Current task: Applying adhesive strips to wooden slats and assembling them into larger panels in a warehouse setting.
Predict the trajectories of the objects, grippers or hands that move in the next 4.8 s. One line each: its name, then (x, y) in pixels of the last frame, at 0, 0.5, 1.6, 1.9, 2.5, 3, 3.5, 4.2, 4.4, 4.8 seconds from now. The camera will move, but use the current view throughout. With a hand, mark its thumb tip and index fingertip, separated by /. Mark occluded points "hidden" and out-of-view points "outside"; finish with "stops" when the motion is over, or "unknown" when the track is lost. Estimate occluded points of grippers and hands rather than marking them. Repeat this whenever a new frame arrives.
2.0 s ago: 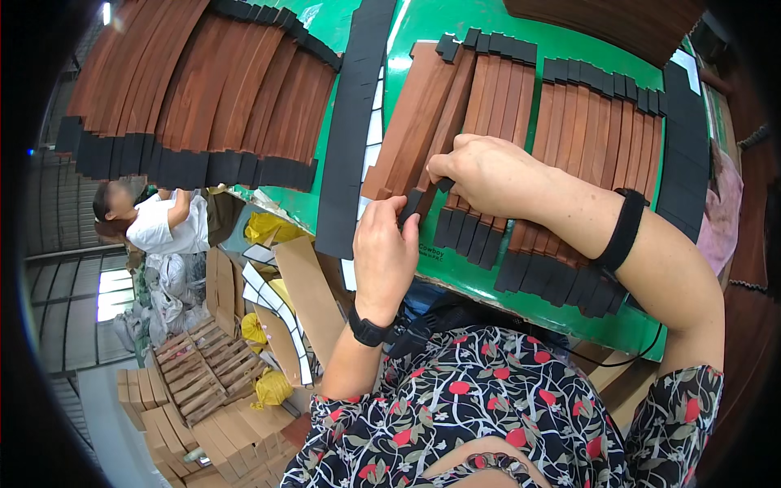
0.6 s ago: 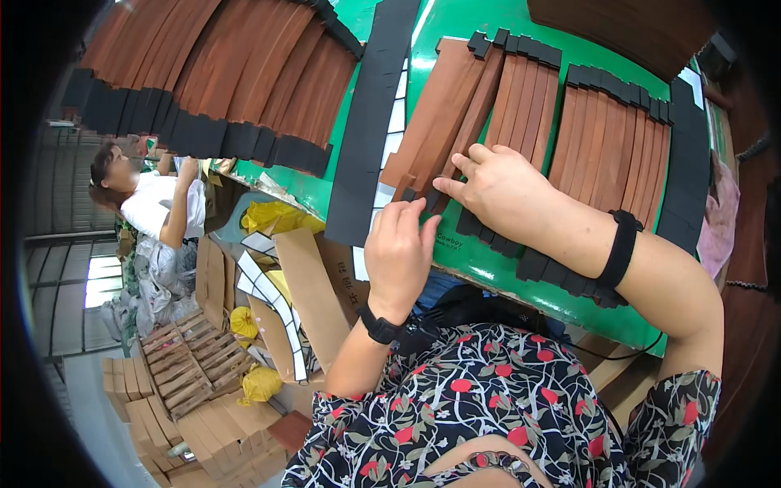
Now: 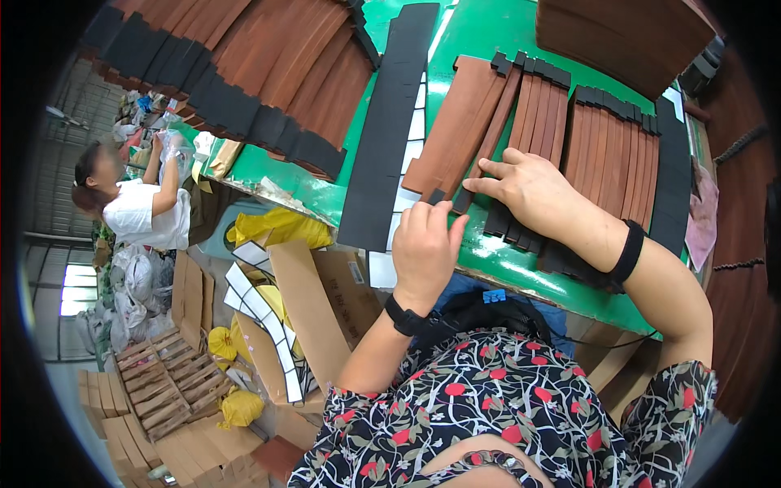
small black foam pad: hidden hidden (596, 261) (595, 258) (599, 265) (514, 296) hidden hidden hidden hidden
small black foam pad: hidden hidden (541, 233) (541, 233) (541, 233) (541, 233) (541, 233) (541, 233) (548, 234) (559, 231)
left hand: (459, 219)/(448, 211) (467, 220)/(459, 209) (486, 266)/(507, 211) (481, 271)/(506, 219) (493, 256)/(519, 207) (499, 304)/(512, 282) (485, 265)/(478, 262) (517, 302)/(504, 289) (518, 299)/(505, 287) (523, 295)/(505, 285)
right hand: (496, 196)/(475, 178) (507, 196)/(480, 183) (595, 273)/(596, 243) (594, 272)/(595, 240) (590, 280)/(599, 242) (495, 309)/(524, 292) (528, 280)/(541, 258) (550, 271)/(563, 249) (542, 258)/(561, 235) (565, 251)/(568, 240)

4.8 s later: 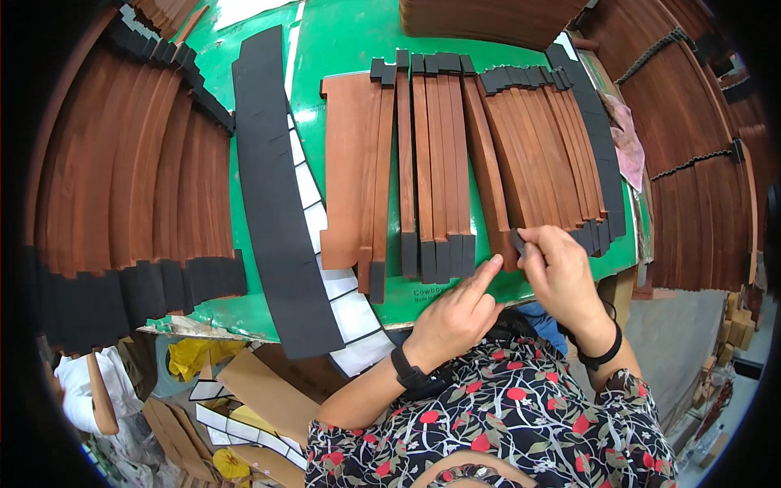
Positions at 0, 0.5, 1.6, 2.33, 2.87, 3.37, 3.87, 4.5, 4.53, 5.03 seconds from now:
small black foam pad: (519, 243) (536, 272) (503, 325) (527, 258) (517, 243) stops
left hand: (497, 307)/(477, 308) (493, 316)/(481, 313) (499, 326)/(493, 316) (502, 297)/(496, 253) (498, 308)/(498, 266) stops
right hand: (524, 252)/(523, 239) (536, 275)/(544, 260) (509, 328)/(520, 319) (523, 274)/(535, 261) (516, 268)/(527, 254) stops

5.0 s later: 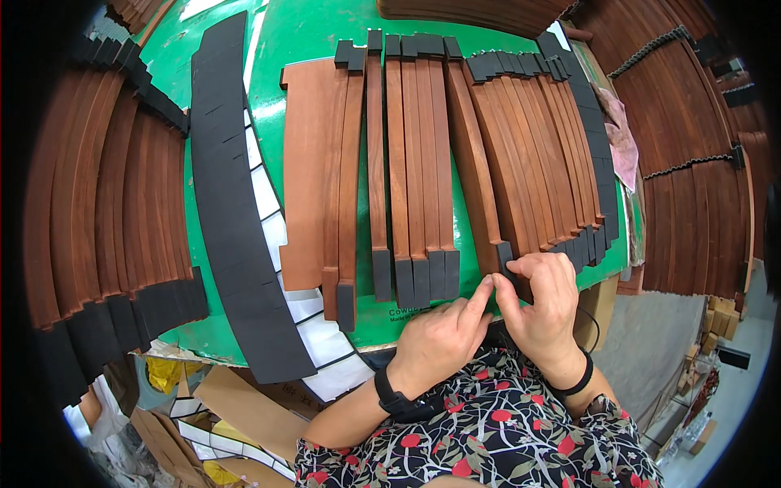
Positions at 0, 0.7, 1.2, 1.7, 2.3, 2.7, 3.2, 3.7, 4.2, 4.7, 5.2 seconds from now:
notched wooden slat: (349, 187) (349, 187) (349, 187) (349, 187) (349, 187) (349, 180) (348, 179) (348, 179) (350, 173) (362, 164) (364, 166)
small black foam pad: hidden hidden hidden hidden (480, 324) (353, 346) (328, 339) (318, 322) (306, 277) (338, 280) (342, 280)
right hand: (501, 280)/(516, 267) (500, 280)/(515, 267) (496, 285)/(514, 271) (525, 280)/(520, 255) (518, 273)/(512, 254) (353, 345)/(338, 322) (344, 333)/(322, 318) (320, 333)/(316, 301) (361, 318)/(348, 274) (392, 301)/(359, 254) (386, 302)/(352, 250)

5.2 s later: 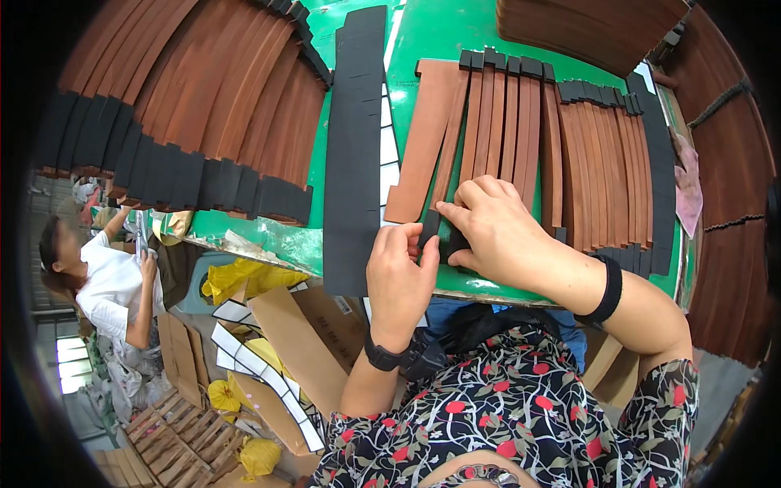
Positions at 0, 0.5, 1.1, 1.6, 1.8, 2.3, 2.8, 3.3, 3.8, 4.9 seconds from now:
black adhesive foam sheet: (660, 168) (660, 168) (660, 168) (660, 168) (660, 168) (660, 168) (660, 168) (660, 168) (660, 168) (519, 353)
small black foam pad: (430, 227) (426, 227) (425, 229) (425, 228) (426, 227) (427, 232) (417, 222) (412, 213) (407, 204) hidden
left hand: (431, 240)/(419, 230) (429, 240)/(417, 230) (429, 239)/(416, 232) (427, 239)/(418, 231) (428, 238)/(418, 231) (431, 245)/(417, 234) (425, 233)/(417, 232) (410, 229)/(399, 233) (414, 225)/(400, 222) (261, 279)/(445, 192)
right hand: (459, 256)/(445, 204) (455, 254)/(442, 205) (453, 254)/(442, 204) (454, 254)/(443, 205) (452, 240)/(443, 202) (453, 249)/(433, 201) (442, 235)/(433, 204) (417, 236)/(409, 204) (636, 172)/(640, 137) (474, 424)/(465, 412)

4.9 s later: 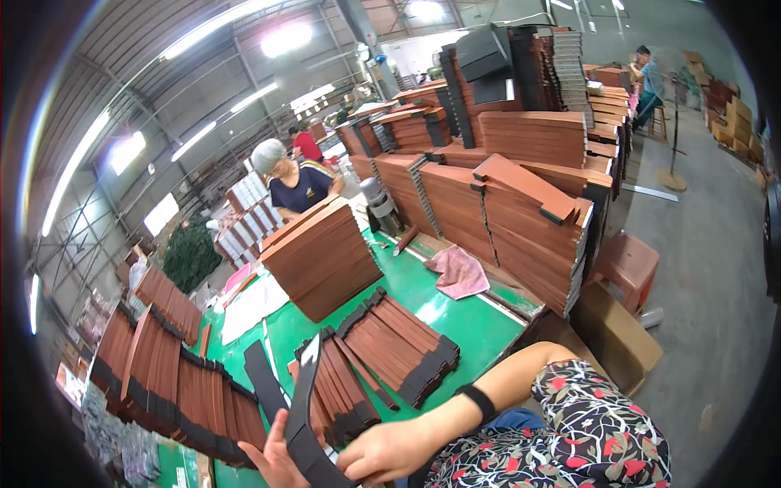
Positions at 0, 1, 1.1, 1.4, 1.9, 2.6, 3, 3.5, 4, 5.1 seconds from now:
black adhesive foam sheet: (303, 427) (299, 473) (299, 474) (295, 467) (302, 462) (302, 469) (306, 467) (314, 461) (306, 461) (284, 431)
small black foam pad: hidden hidden hidden (273, 427) (303, 408) hidden hidden hidden hidden hidden
left hand: (240, 441)/(286, 409) (273, 463)/(273, 446) (271, 460)/(274, 447) (262, 440)/(268, 433) (265, 440)/(273, 431) (268, 452)/(274, 442) (272, 449)/(278, 440) (278, 439)/(286, 432) (268, 436)/(275, 429) (270, 434)/(241, 425)
right hand: (372, 487)/(352, 480) (290, 452)/(270, 435) (290, 452)/(271, 435) (279, 426)/(277, 416) (298, 395)/(301, 395) (306, 435)/(322, 442) (310, 450)/(329, 449) (312, 429)/(333, 442) (358, 463)/(360, 467) (309, 438)/(311, 437)

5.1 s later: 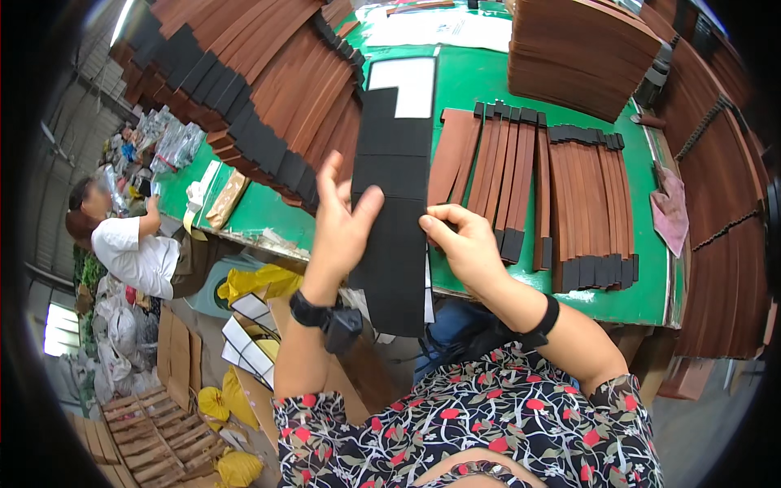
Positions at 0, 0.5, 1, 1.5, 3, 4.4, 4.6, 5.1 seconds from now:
small black foam pad: hidden (469, 219) (459, 217) (415, 208) (415, 223) stops
left hand: (375, 186)/(338, 148) (401, 172)/(388, 128) (424, 191)/(434, 165) (411, 231)/(397, 198) (419, 230)/(410, 223) (426, 228)/(417, 219) stops
right hand: (422, 222)/(419, 219) (466, 224)/(463, 205) (469, 214)/(463, 204) (425, 195)/(418, 190) (454, 192)/(438, 184) (432, 197)/(426, 189) stops

